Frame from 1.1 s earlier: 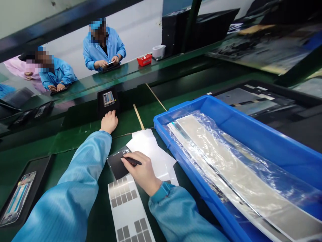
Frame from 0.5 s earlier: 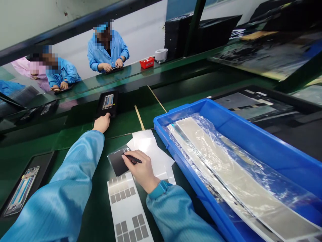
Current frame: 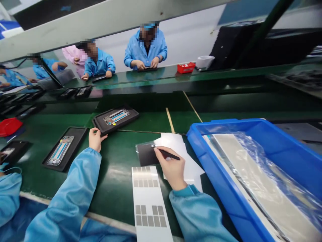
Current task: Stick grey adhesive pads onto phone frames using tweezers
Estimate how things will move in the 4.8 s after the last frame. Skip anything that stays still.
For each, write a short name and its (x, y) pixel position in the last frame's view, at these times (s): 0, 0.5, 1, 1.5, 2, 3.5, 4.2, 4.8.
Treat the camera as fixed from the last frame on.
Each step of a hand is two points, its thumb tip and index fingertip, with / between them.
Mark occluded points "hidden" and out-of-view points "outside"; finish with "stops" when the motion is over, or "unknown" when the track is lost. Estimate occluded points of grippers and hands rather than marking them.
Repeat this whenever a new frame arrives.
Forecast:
black tray with phone frame: (116, 118) (110, 143) (102, 173) (103, 170) stops
black tweezers: (168, 154) (171, 154) (168, 155) (177, 186) (173, 187) (136, 184) (121, 171) (113, 158)
small grey adhesive pad: hidden hidden hidden hidden hidden (113, 183) (105, 173) (100, 162)
right hand: (157, 149)/(157, 148) (158, 148)/(159, 147) (158, 149)/(158, 148) (161, 182)/(163, 181) (160, 184)/(161, 182) (123, 183)/(124, 179) (111, 170)/(112, 170) (104, 160)/(106, 160)

